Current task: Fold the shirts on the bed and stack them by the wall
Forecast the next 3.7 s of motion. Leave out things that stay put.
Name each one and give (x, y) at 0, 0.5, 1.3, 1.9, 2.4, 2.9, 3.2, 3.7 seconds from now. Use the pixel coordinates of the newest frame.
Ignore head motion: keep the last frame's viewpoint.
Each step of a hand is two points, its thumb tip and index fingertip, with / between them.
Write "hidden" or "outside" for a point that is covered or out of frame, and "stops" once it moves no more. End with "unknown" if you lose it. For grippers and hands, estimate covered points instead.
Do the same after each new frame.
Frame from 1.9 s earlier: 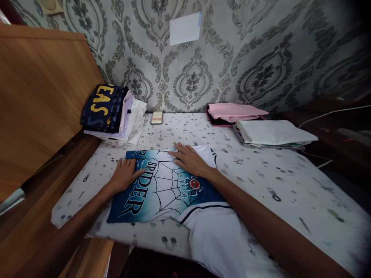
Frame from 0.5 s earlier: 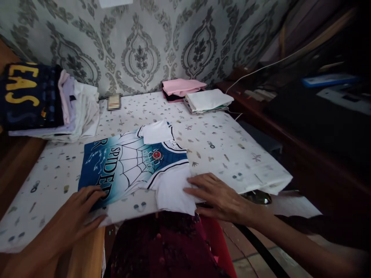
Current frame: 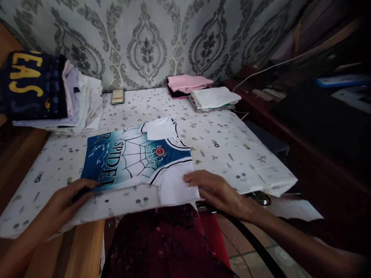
blue and white spider-web T-shirt: (138, 158) (137, 151) (139, 150) (139, 147) (140, 145) (139, 152) stops
left hand: (94, 190)/(96, 188) (97, 169)/(95, 168) (168, 158)/(161, 159) (162, 155)/(157, 156) (156, 154)/(154, 150) (156, 179)/(163, 171) (157, 178)/(164, 171) (126, 181)/(126, 175)
right hand: (195, 186)/(187, 186) (181, 141)/(183, 145) (193, 162)/(187, 149) (195, 163)/(187, 153) (194, 163)/(188, 154) (196, 165)/(188, 157) (192, 163)/(186, 158) (160, 179)/(155, 160)

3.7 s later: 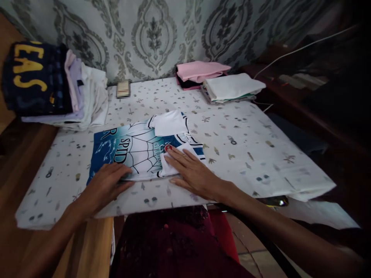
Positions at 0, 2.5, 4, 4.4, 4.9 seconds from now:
right hand: (170, 180)/(163, 158) (198, 150)/(194, 143) (167, 150)/(166, 136) (143, 159)/(140, 143) (143, 161)/(140, 147)

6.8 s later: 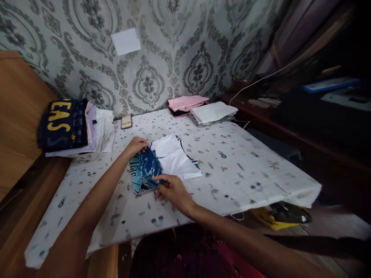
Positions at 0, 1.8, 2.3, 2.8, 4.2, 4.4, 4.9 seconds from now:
blue and white spider-web T-shirt: (161, 161) (171, 158) (174, 161) (179, 163) (174, 156) stops
left hand: (149, 145)/(148, 145) (157, 144)/(154, 139) (185, 141)/(180, 139) (185, 143)/(180, 142) (179, 136)/(177, 128) (170, 126)/(169, 124) (171, 184)/(175, 181)
right hand: (159, 188)/(149, 179) (166, 138)/(153, 139) (188, 134)/(178, 141) (185, 136)/(183, 136) (175, 177)/(167, 165) (175, 175)/(168, 164) (179, 175)/(170, 166)

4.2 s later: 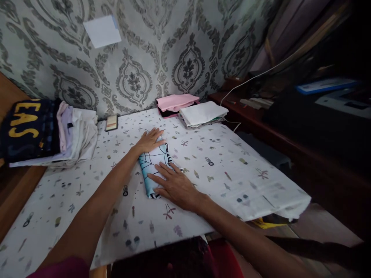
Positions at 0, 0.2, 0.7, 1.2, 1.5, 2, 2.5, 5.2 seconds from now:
blue and white spider-web T-shirt: (157, 167) (157, 167) (157, 167) (157, 167) (157, 167) (160, 171) (153, 172) (202, 109)
navy shirt with yellow lettering: (31, 129) (31, 129) (31, 129) (31, 129) (31, 129) (31, 129) (31, 129) (78, 154)
left hand: (164, 140)/(163, 131) (154, 129)/(154, 127) (148, 200)/(152, 196) (147, 202)/(154, 200) (145, 200)/(146, 201) (157, 179)/(144, 174) (141, 175)/(131, 170) (99, 156)/(99, 164)
right hand: (155, 189)/(148, 174) (155, 187)/(149, 173) (160, 186)/(151, 175) (158, 187)/(150, 175) (158, 195)/(150, 175) (151, 151)/(149, 141) (165, 148)/(167, 143) (127, 165)/(121, 138)

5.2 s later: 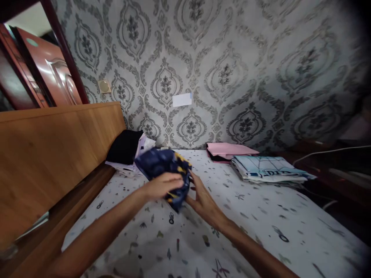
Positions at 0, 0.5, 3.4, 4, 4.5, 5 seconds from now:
navy shirt with yellow lettering: (165, 171) (187, 215) (173, 211) (170, 203) (174, 203) (176, 213)
left hand: (183, 179)/(175, 183) (182, 196)/(182, 194) unknown
right hand: (187, 194)/(186, 170) (196, 203)/(192, 206) (202, 161)/(201, 162) (225, 229)/(231, 233) (232, 241)/(240, 256) (228, 277)/outside

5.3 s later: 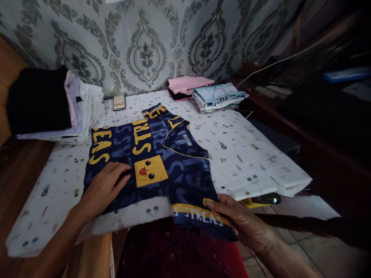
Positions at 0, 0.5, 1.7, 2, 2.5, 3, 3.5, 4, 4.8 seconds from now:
navy shirt with yellow lettering: (148, 159) (147, 161) (147, 161) (147, 161) (151, 159) (150, 160) (150, 164) (151, 165) (154, 166)
left hand: (129, 175)/(131, 171) (180, 208)/(187, 186) (115, 144)/(114, 136) (110, 143)/(108, 137) (107, 130)/(110, 127) (104, 129)/(106, 131) (99, 145)/(102, 144) (96, 148)/(101, 150) (131, 147)/(128, 135)
right hand: (201, 201)/(211, 215) (211, 182)/(214, 190) (151, 145)/(149, 135) (157, 140)/(156, 131) (170, 110)/(169, 110) (160, 103)/(162, 101) (182, 127)/(183, 125) (189, 139)/(186, 138) (163, 129)/(162, 122)

